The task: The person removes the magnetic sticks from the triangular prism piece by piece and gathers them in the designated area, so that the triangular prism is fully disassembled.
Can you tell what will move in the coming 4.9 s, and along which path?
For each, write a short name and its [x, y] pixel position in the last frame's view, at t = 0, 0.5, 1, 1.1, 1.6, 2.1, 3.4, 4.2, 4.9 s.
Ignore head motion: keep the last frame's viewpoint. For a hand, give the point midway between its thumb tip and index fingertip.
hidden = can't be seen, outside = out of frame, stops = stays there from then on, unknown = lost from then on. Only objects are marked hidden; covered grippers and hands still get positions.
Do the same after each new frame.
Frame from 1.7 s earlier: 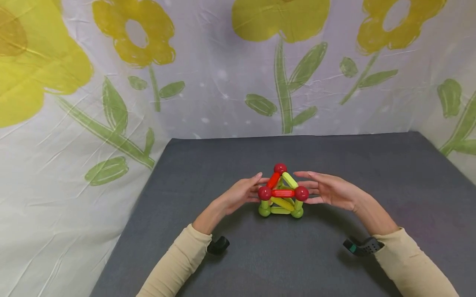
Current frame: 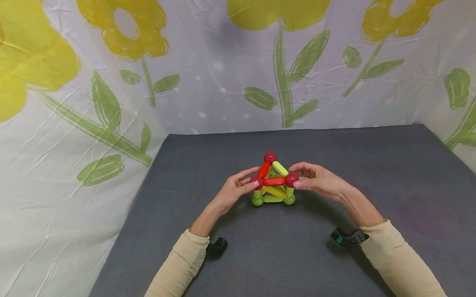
red magnetic ball: [292, 180] [292, 180] [293, 179] [292, 178] [292, 176] [294, 175] [315, 156] [317, 146] [316, 145]
right hand: [286, 177] [282, 180] [282, 178] [283, 178] [284, 173] [285, 171] [309, 152] [310, 142] [313, 139]

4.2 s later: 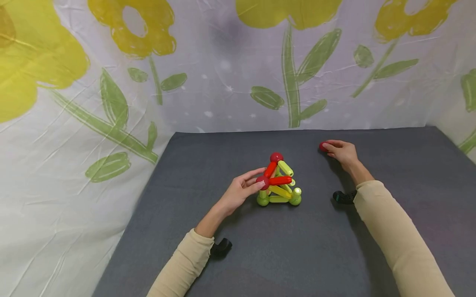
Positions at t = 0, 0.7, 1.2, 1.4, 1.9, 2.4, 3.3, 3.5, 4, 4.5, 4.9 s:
right hand: [317, 143] [321, 140] [329, 139] [329, 141] [318, 151] [301, 157] [281, 161] [280, 161] stops

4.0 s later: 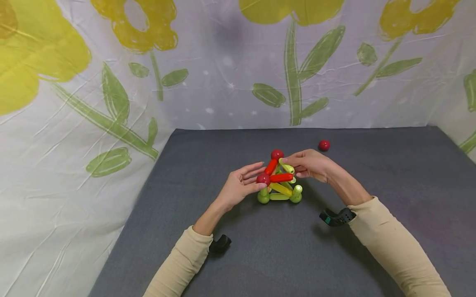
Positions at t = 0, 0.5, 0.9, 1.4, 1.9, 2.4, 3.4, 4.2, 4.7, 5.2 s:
short lime magnetic stick: [287, 166] [288, 167] [291, 166] [300, 160] [311, 160] [327, 160] [336, 154] stops
right hand: [277, 162] [278, 163] [279, 162] [288, 155] [305, 156] [322, 156] [334, 153] [334, 154] [338, 152] [324, 151]

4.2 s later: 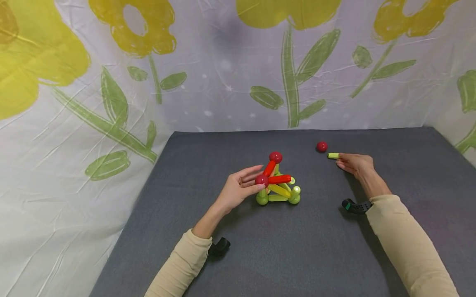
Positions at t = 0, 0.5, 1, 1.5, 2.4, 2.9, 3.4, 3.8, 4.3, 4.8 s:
short lime magnetic stick: [296, 192] [296, 192] [296, 192] [296, 192] [296, 192] [295, 192] [297, 190] [299, 186] [298, 184] [299, 181]
right hand: [332, 155] [335, 153] [322, 152] [308, 164] [294, 187] [290, 191] [290, 190] [292, 185] [291, 181] [292, 178]

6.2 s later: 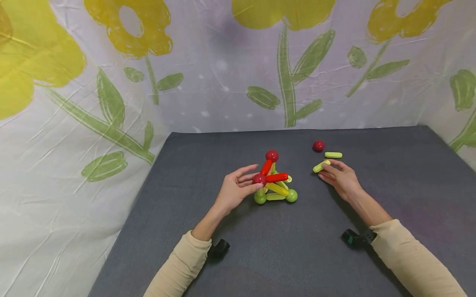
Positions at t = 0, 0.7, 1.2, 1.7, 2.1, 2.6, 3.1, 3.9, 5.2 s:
short lime magnetic stick: [321, 166] [333, 162] stops
right hand: [317, 162] [329, 159] [333, 159] [334, 158] [334, 158] [334, 158] [335, 155] [300, 164] [276, 179]

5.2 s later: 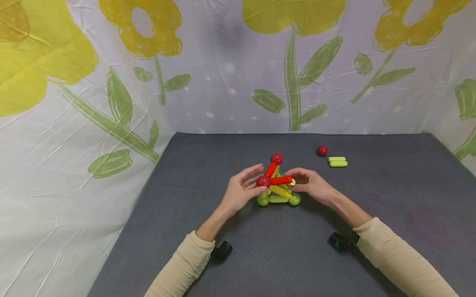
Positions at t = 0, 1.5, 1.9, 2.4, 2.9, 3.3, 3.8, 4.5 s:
long lime magnetic stick: [287, 179] [288, 176] [293, 171] [296, 169] [297, 169] [296, 169] [299, 166] [307, 168]
right hand: [280, 181] [280, 178] [287, 170] [292, 164] [292, 164] [292, 164] [295, 161] [305, 161]

